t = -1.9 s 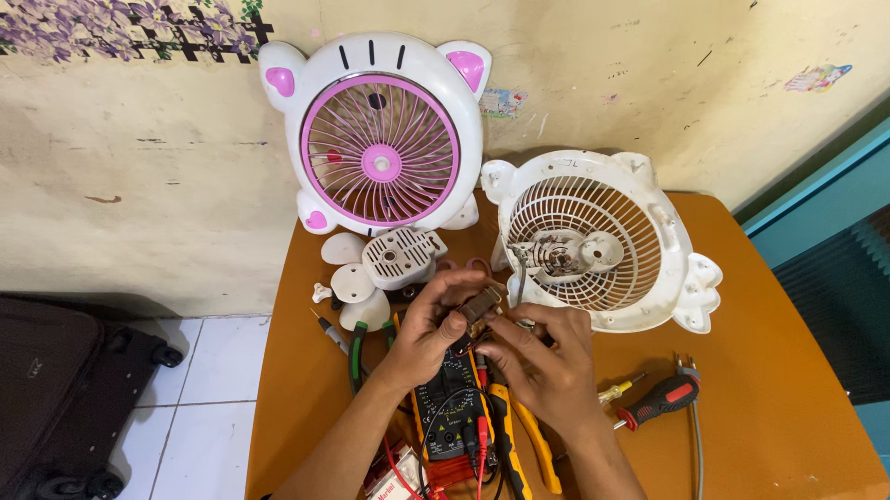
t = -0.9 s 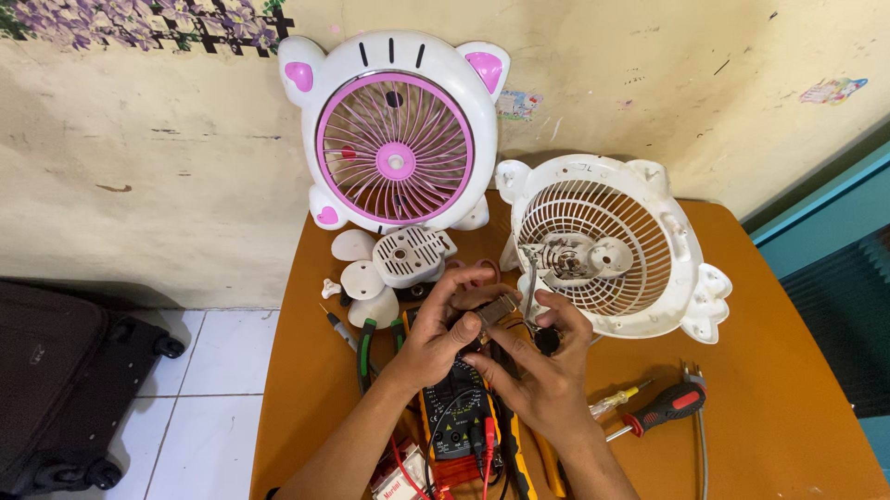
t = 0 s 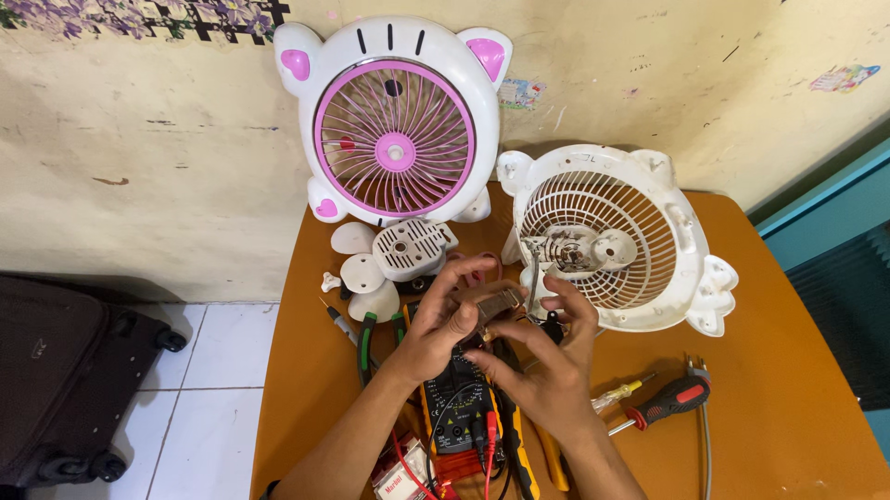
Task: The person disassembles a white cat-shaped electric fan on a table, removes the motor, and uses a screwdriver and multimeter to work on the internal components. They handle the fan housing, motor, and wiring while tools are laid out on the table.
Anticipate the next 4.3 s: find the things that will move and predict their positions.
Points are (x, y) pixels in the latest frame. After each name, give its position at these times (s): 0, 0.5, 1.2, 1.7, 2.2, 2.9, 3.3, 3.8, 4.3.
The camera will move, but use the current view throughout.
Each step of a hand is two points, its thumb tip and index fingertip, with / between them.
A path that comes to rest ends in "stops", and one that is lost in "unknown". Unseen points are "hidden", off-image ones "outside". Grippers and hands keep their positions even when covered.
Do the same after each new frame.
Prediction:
metal fan motor stator with coil and wires: (494, 307) (464, 312) (461, 316) (461, 324) (467, 317) (475, 297) (471, 302) (448, 298) (458, 303)
left hand: (469, 308)/(492, 264) (436, 281)/(474, 264) (435, 284)/(470, 264) (434, 306)/(471, 266) (454, 307)/(474, 268) (474, 292)/(470, 253) (441, 271)/(476, 262) (397, 256)/(462, 260) (436, 261)/(463, 258)
right hand: (473, 360)/(499, 330) (580, 327)/(552, 339) (609, 321)/(585, 334) (545, 340)/(540, 330) (557, 332)/(555, 333) (512, 335)/(522, 330) (595, 308)/(584, 305) (657, 293)/(635, 297) (555, 352)/(568, 315)

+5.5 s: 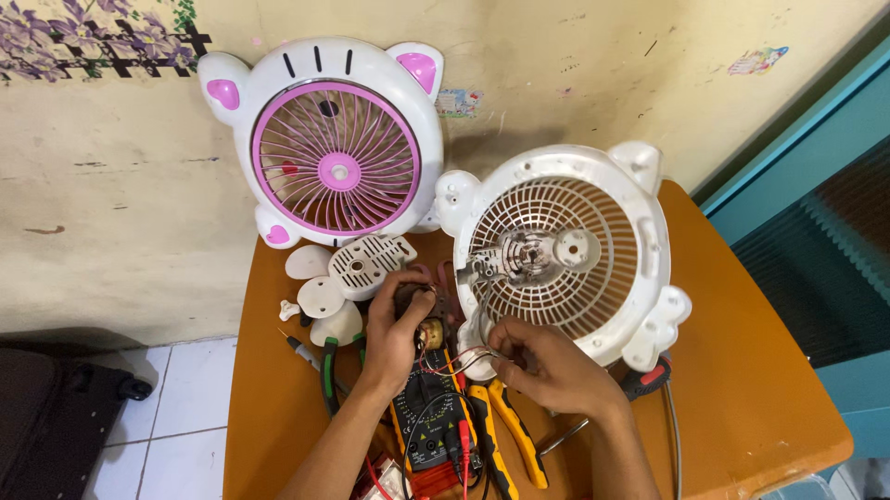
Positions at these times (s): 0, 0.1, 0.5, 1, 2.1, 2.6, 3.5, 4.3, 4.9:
metal fan motor stator with coil and wires: (424, 317) (421, 314) (443, 308) (470, 300) (485, 284) (486, 291) (485, 286) (499, 305) (491, 301)
white rear fan housing with grille: (559, 257) (566, 269) (582, 281) (590, 277) (590, 280) (589, 281) (590, 284) (583, 272) (580, 266)
left hand: (429, 295)/(430, 284) (425, 295)/(425, 279) (438, 282)/(445, 258) (470, 267)/(477, 247) (464, 267)/(476, 228) (479, 281)/(480, 257) (502, 330)/(474, 261) (505, 334)/(489, 278) (514, 328)/(483, 278)
right hand: (497, 367)/(499, 355) (498, 369)/(495, 355) (506, 352)/(494, 341) (508, 351)/(494, 346) (517, 338)/(506, 323) (521, 306)/(508, 305) (511, 330)/(509, 309) (529, 312)/(535, 277) (534, 308)/(526, 277)

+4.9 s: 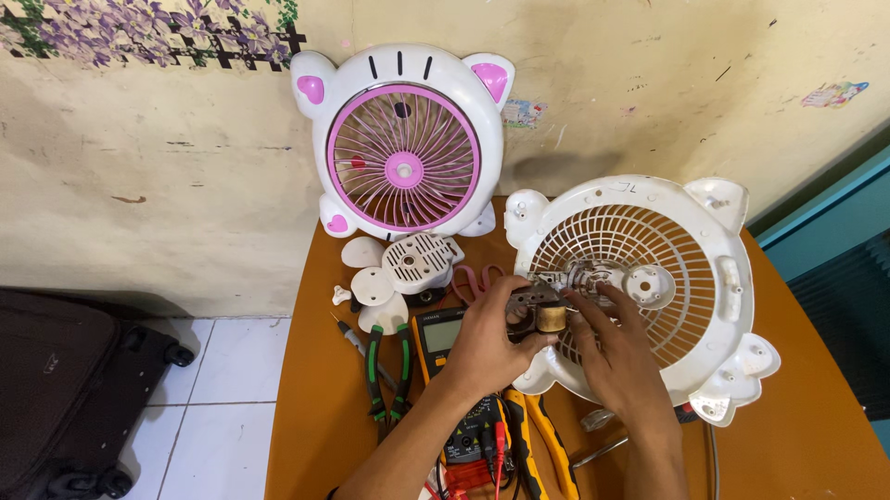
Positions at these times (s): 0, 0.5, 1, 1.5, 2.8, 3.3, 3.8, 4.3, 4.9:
metal fan motor stator with coil and wires: (537, 310) (540, 317) (545, 326) (524, 330) (557, 319) (563, 321) (553, 328) (562, 323) (557, 321)
white rear fan housing with grille: (629, 286) (630, 289) (635, 292) (649, 297) (652, 299) stops
small dark motor bearing bracket: (426, 297) (426, 297) (426, 297) hidden (498, 292) (517, 289) (530, 326) (541, 315) (536, 314)
left hand: (558, 339)/(531, 287) (557, 348)/(539, 289) (523, 334)/(519, 282) (430, 306)/(444, 293) (492, 284)/(490, 274) (506, 290)/(510, 273) (518, 296)/(526, 291) (523, 302)/(542, 283) (520, 299)/(538, 283)
right hand: (577, 322)/(570, 291) (551, 357)/(561, 284) (528, 356)/(547, 291) (517, 359)/(534, 295) (526, 347)/(571, 284) (528, 348)/(577, 291) (529, 357)/(560, 297) (533, 350)/(576, 292) (529, 351)/(574, 291)

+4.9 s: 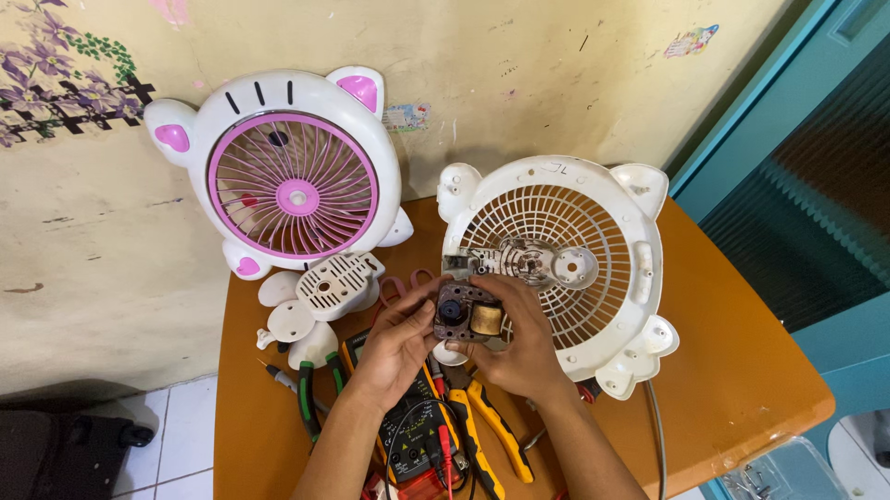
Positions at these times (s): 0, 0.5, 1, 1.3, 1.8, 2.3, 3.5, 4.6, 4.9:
metal fan motor stator with coil and wires: (470, 314) (486, 302) (483, 301) (479, 294) (469, 309) (464, 315) stops
small dark motor bearing bracket: (452, 311) (466, 303) (432, 311) (431, 308) (444, 310) (445, 313) stops
left hand: (427, 302)/(449, 280) (446, 324)/(447, 277) (446, 319)/(440, 302) (434, 320)/(440, 300) (430, 313)/(446, 303) (425, 311)/(440, 302) (437, 346)/(442, 309) (438, 330)/(438, 300) (437, 321)/(441, 300)
right hand: (450, 350)/(475, 281) (460, 342)/(487, 271) (460, 339)/(486, 267) (459, 332)/(483, 264) (447, 354)/(472, 273) (445, 355)/(464, 281) (454, 351)/(463, 284) (449, 360)/(457, 290) (450, 359)/(458, 287)

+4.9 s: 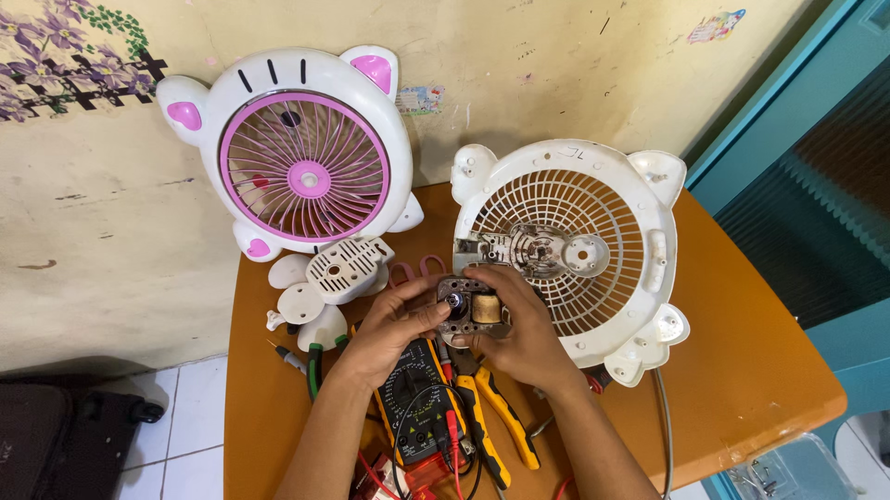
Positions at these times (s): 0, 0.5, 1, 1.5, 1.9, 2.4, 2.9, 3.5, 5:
metal fan motor stator with coil and wires: (470, 307) (469, 309) (472, 307) (479, 313) (482, 311) (485, 311) (487, 315) (486, 320) (515, 358)
white rear fan housing with grille: (565, 251) (563, 252) (559, 246) (558, 245) (562, 238) (566, 237) (570, 232) (563, 231) (530, 250)
small dark motor bearing bracket: (453, 303) (453, 305) (455, 304) (462, 309) (466, 308) (467, 308) (473, 311) (474, 318) (506, 364)
left hand: (444, 307)/(449, 286) (445, 311)/(454, 289) (444, 310)/(452, 286) (453, 314)/(463, 293) (457, 314)/(467, 291) (460, 312)/(469, 291) (463, 317)/(472, 294) (462, 321)/(473, 302) (506, 346)/(501, 318)
right hand: (458, 344)/(466, 273) (458, 347)/(465, 275) (465, 349)/(468, 270) (574, 254)/(553, 236) (665, 271)/(670, 251) (664, 394)/(663, 378) (800, 461)/(800, 450) (802, 477)/(803, 471) (843, 486)/(834, 493)

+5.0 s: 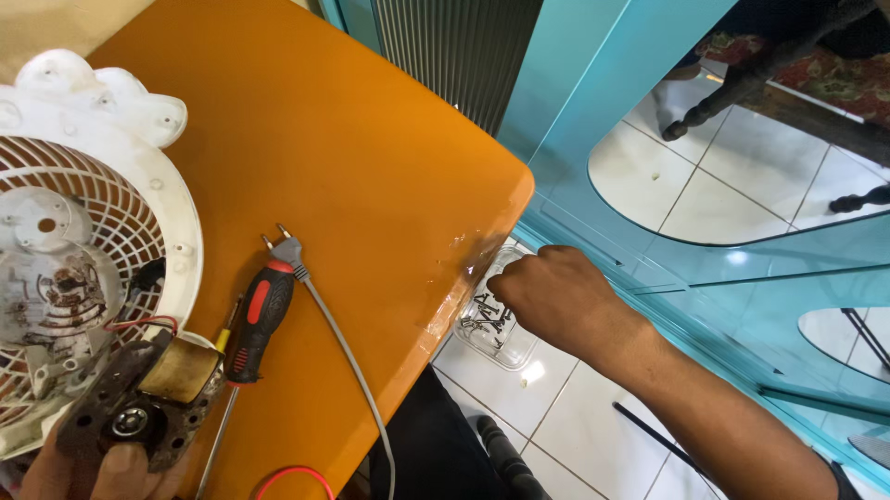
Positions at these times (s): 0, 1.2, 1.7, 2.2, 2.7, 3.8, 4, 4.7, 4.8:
metal fan motor stator with coil and wires: (146, 400) (216, 386) (170, 381) (76, 438) (43, 466) outside outside outside (27, 499)
white rear fan housing with grille: (42, 264) (40, 278) outside outside outside outside outside outside outside
small dark motor bearing bracket: (131, 421) (199, 406) (149, 404) (56, 459) (23, 482) hidden hidden outside outside
small metal screw: hidden hidden hidden (298, 341) (45, 494) outside outside outside outside
left hand: (100, 410)/(84, 373) (188, 411)/(156, 366) (135, 434)/(127, 372) (45, 488)/(43, 420) outside/(17, 441) outside outside outside/(3, 470) outside/(10, 466)
right hand: (528, 294)/(524, 305) (505, 303)/(505, 299) (479, 294)/(499, 279) (324, 358)/(301, 334) (76, 498)/(39, 484) outside outside outside outside

